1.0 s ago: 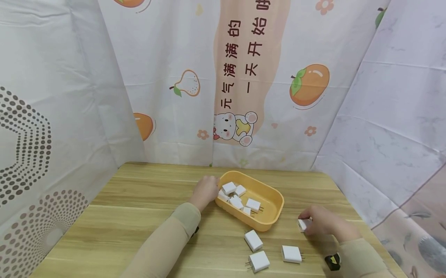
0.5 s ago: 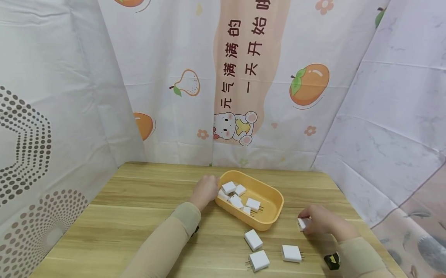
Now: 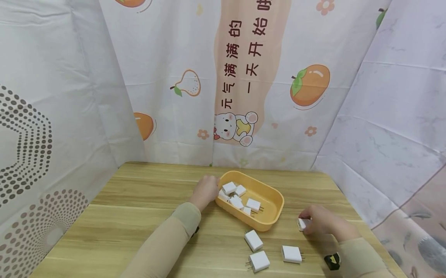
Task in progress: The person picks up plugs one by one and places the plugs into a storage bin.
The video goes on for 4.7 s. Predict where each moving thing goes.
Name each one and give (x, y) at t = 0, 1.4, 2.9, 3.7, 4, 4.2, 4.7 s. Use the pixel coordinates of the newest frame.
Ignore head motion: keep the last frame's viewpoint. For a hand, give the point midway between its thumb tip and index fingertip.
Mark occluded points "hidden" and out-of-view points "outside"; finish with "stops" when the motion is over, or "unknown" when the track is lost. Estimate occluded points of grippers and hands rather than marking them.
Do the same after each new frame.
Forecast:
white charger plug: (304, 224) (307, 207) (281, 196) (258, 192) (254, 194) (254, 195) (252, 196)
right hand: (309, 228) (310, 213) (285, 203) (261, 199) (259, 201) stops

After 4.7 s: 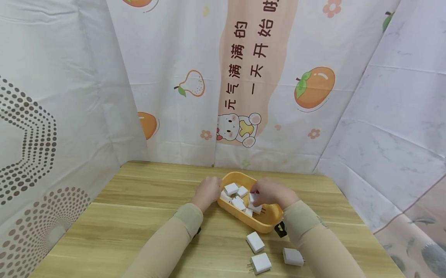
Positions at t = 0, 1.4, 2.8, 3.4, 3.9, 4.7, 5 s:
right hand: (261, 204) (259, 201) (284, 202) (292, 206) (293, 210) (294, 228) (293, 237)

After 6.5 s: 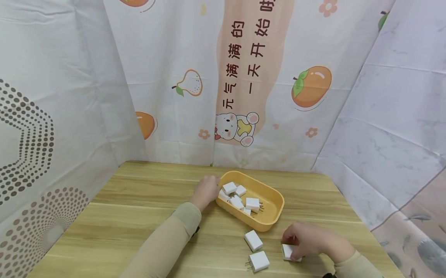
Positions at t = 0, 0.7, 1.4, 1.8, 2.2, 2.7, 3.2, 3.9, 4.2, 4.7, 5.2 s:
white charger plug: (291, 253) (290, 252) (290, 250) (289, 248) (288, 242) (289, 230) (289, 223) (280, 212) (274, 206) (267, 203) (265, 205)
right hand: (294, 257) (296, 260) (297, 258) (297, 256) (296, 249) (295, 237) (293, 231) (284, 219) (278, 213) (271, 209) (268, 212)

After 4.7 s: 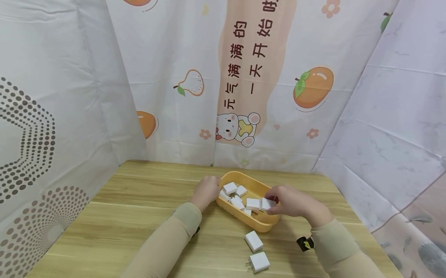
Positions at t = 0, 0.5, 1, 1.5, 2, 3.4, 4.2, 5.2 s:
white charger plug: (268, 204) (266, 206) (264, 209) (264, 212) (264, 213) (262, 218) stops
right hand: (272, 210) (269, 212) (269, 215) (271, 217) (271, 217) (272, 214) (287, 218) (281, 228)

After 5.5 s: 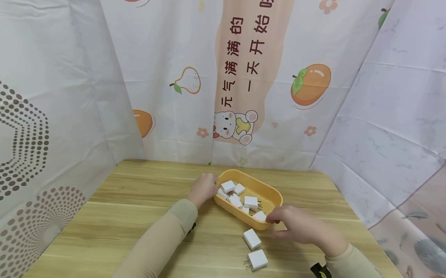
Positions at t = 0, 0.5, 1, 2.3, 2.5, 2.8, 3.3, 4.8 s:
white charger plug: (258, 259) (258, 259) (258, 259) (256, 259) (257, 259) (257, 258) (257, 258) (260, 236)
right hand: (274, 232) (270, 243) (266, 255) (264, 264) (264, 264) (265, 264) (266, 264) (267, 243)

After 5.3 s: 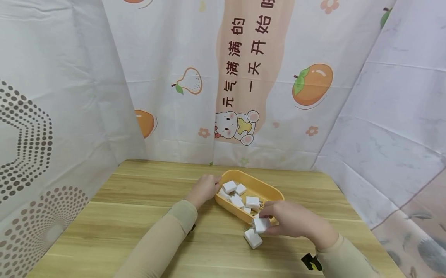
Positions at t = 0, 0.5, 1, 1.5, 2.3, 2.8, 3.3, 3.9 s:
white charger plug: (262, 223) (263, 208) (264, 206) (262, 209) (261, 211) (263, 214) stops
right hand: (268, 230) (271, 213) (272, 211) (271, 215) (270, 216) (268, 214) (272, 213) (280, 218)

